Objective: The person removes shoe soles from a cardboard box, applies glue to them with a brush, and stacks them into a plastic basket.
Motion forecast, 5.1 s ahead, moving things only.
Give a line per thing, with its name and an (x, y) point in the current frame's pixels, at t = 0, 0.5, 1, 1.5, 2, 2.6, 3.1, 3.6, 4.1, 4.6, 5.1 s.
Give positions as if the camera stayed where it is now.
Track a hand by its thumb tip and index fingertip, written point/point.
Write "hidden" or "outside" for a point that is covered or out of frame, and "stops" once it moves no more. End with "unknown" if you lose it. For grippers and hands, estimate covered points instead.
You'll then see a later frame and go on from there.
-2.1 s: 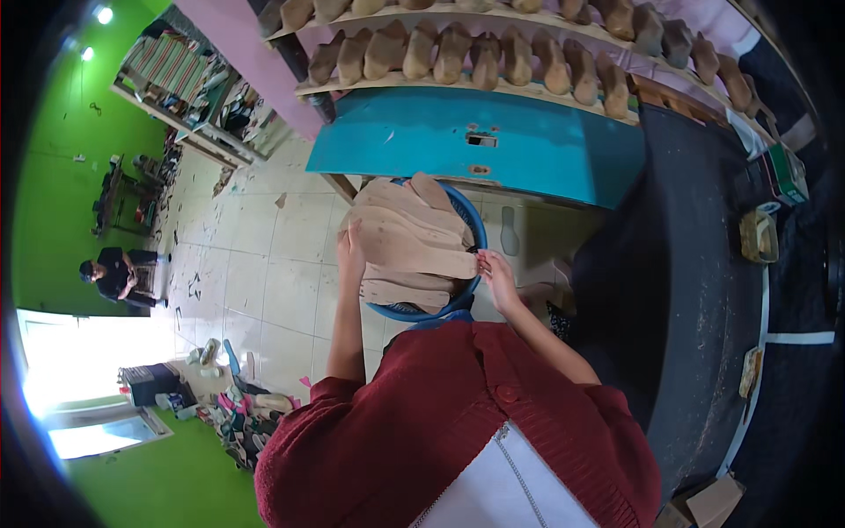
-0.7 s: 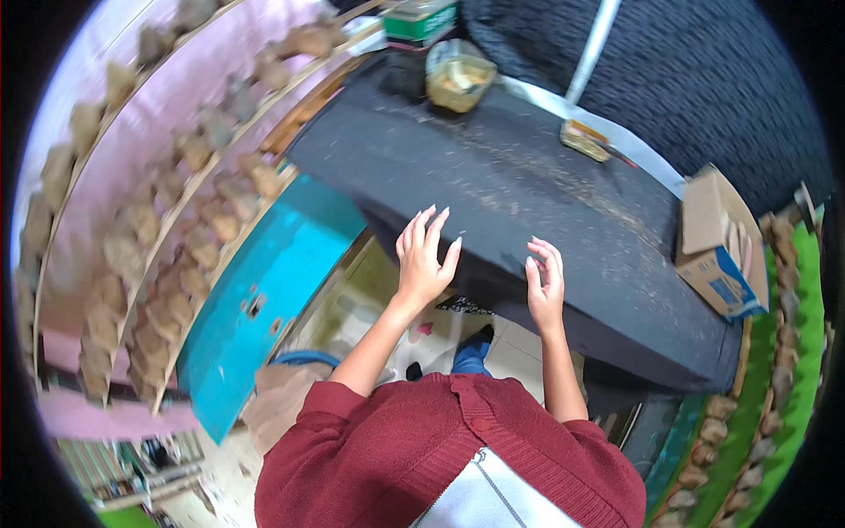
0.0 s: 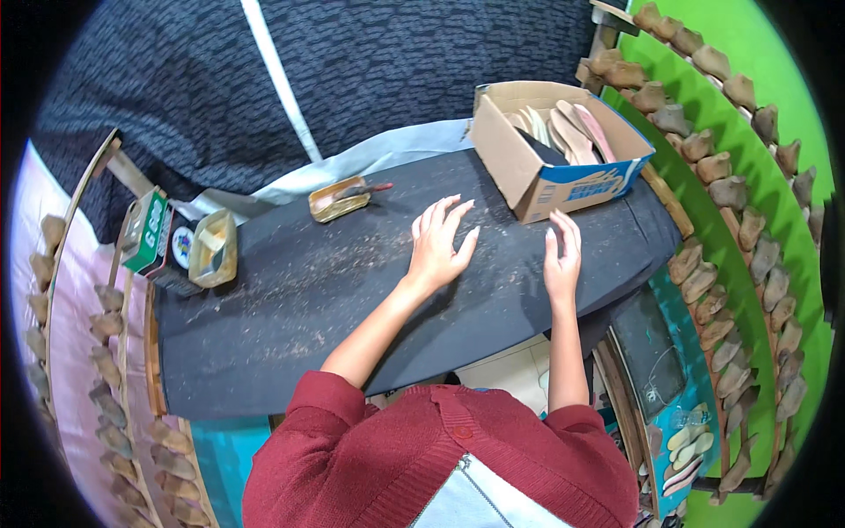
tan shoe sole: hidden hidden hidden hidden (569, 129) (557, 108) (520, 92) (463, 117) (380, 200) (347, 219) (338, 220)
left hand: (479, 230)/(475, 200) (527, 161)/(525, 139) (559, 150)/(553, 151) (564, 167)/(558, 164) (567, 118)/(560, 114) (553, 91)/(548, 95) (521, 75)/(520, 81) (455, 148)/(455, 130) (397, 241)/(385, 216) (378, 247)/(360, 231) (367, 245)/(350, 226)
right hand: (550, 232)/(552, 216) (548, 194)/(567, 170) (545, 203)/(564, 182) (544, 201)/(565, 179) (545, 199)/(566, 177) (546, 196)/(566, 173) (544, 196)/(565, 173) (550, 194)/(572, 167) (537, 186)/(570, 165) (403, 223)/(422, 190) (385, 264)/(394, 221)

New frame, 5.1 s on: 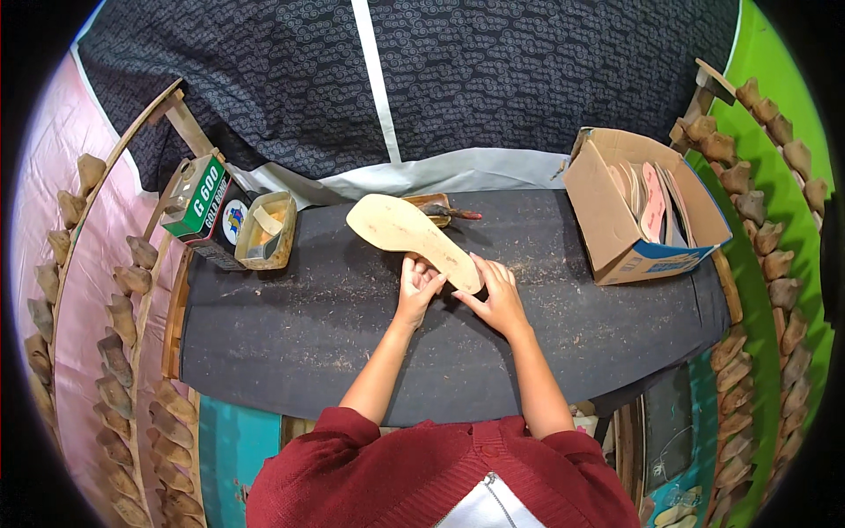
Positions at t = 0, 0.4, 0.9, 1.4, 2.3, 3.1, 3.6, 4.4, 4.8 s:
tan shoe sole: (416, 238) (410, 258) (405, 262) (413, 261) (414, 270) stops
glue brush with red handle: (452, 213) (452, 213) (452, 213) (438, 208) (439, 245) (435, 249) (448, 251) (445, 267) (468, 267)
left hand: (442, 273)/(426, 246) (345, 263)/(373, 238) (337, 263)/(364, 232) (345, 263)/(375, 232) (345, 248)/(388, 229) (342, 250)/(386, 228) stops
right hand: (457, 297)/(476, 254) (457, 302)/(467, 267) (473, 252)/(502, 219) (461, 197)/(460, 201) (485, 247)/(476, 246) (479, 251)/(470, 253) (489, 252)/(482, 255) (487, 263)/(479, 268) (510, 258)/(500, 266)

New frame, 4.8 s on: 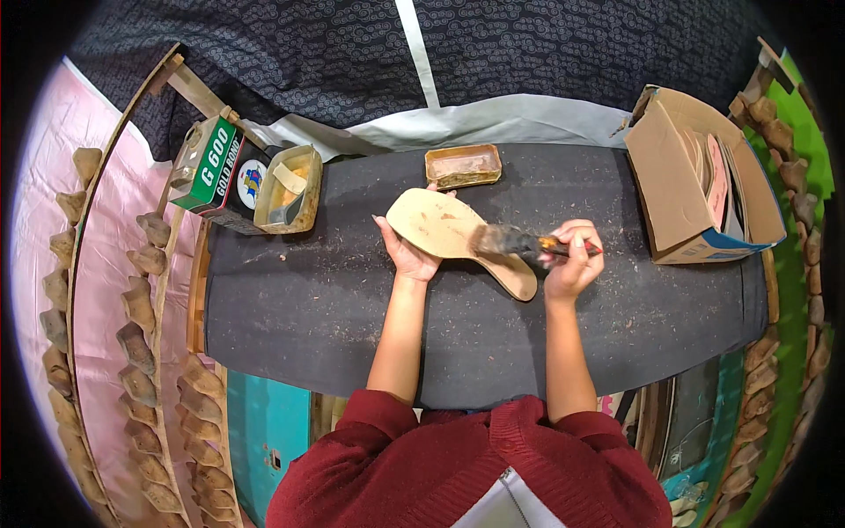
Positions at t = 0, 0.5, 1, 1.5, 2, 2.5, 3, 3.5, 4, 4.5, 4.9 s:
tan shoe sole: (459, 236) (458, 237) (458, 238) (458, 237) (443, 224) (442, 223) (440, 222) (451, 236) (441, 227) (447, 228) (437, 220)
glue brush with red handle: (528, 243) (523, 247) (510, 233) (546, 253) (521, 239) (559, 244) (564, 241) (499, 215) (567, 239) (500, 223) (572, 235)
left hand: (371, 216)/(426, 185) (368, 222)/(421, 186) (369, 223)/(420, 187) (369, 221)/(419, 186) (349, 230)/(393, 188) unknown
right hand: (575, 233)/(563, 241) (571, 235)/(559, 243) (570, 229)/(556, 234) (583, 235)/(572, 245) (573, 233)/(559, 238) (604, 238)/(591, 241) (606, 231)/(595, 234) (555, 219)/(543, 214) (620, 218)/(606, 225) (565, 213)/(549, 217) (626, 217)/(610, 221)

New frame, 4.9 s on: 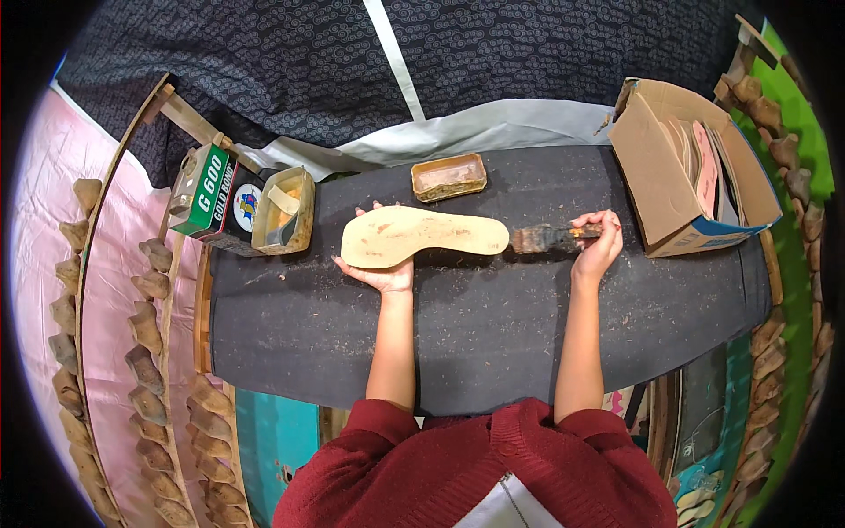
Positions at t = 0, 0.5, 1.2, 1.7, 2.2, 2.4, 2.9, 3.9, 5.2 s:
tan shoe sole: (424, 232) (427, 241) (431, 240) (431, 238) (431, 237) (430, 237) (427, 235) (427, 234) (339, 476)
glue brush with red handle: (557, 236) (512, 185) (497, 182) (503, 180) (501, 176) (500, 174) (495, 167) (475, 172) (475, 172)
right hand: (611, 213)/(595, 219) (551, 204)/(540, 196) (531, 206)/(531, 189) (526, 220)/(550, 185) (523, 220)/(548, 182) (524, 216)/(548, 177) (520, 184)/(545, 156) (528, 211)/(495, 212) (392, 436)/(377, 446)

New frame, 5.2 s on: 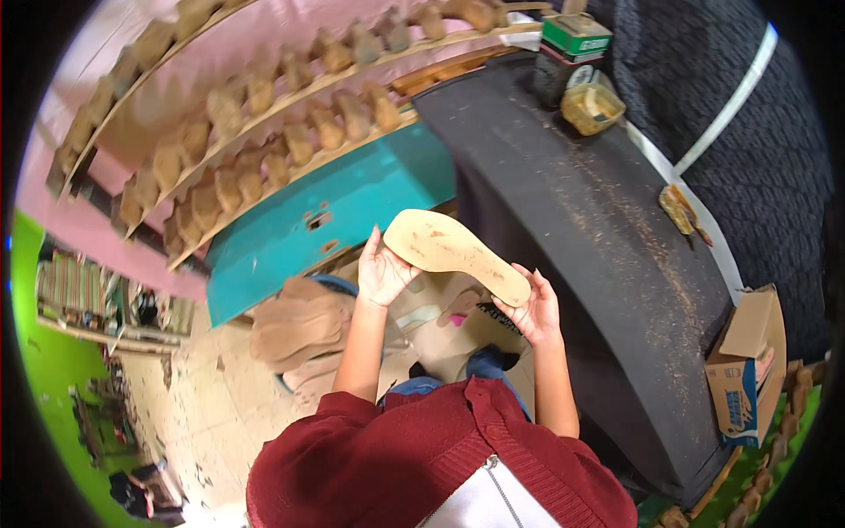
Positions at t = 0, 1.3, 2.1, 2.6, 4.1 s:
tan shoe sole: (456, 251) (289, 346) (319, 375) (322, 373) (307, 378)
left hand: (375, 229)/(413, 222) (258, 363)/(267, 348) (293, 383)/(297, 379) (295, 384)/(302, 384) (308, 307)/(282, 310)
right hand: (539, 271)/(514, 266) (370, 319)/(361, 320) (372, 344)/(375, 340) (370, 349)/(373, 340) (446, 321)/(450, 306)

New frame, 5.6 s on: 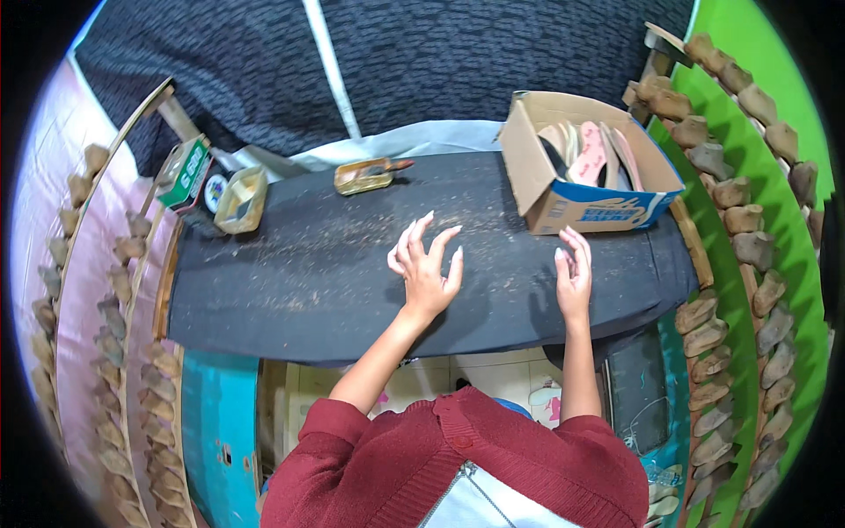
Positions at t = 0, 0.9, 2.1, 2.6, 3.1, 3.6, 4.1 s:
pink sole with red lettering: (588, 153) (588, 153) (591, 138) (580, 93) (419, 130) (369, 234) (374, 269)
left hand: (457, 255)/(454, 233) (569, 143)/(565, 150) (579, 109)/(592, 146) (551, 68)/(577, 108) (379, 165)/(422, 172) (331, 240)/(377, 253) (357, 275)/(388, 295)
right hand: (560, 253)/(562, 234) (578, 215)/(611, 191) (575, 212)/(608, 188) (578, 214)/(613, 189) (507, 199)/(522, 177) (430, 215)/(414, 213) (401, 226)/(390, 239)

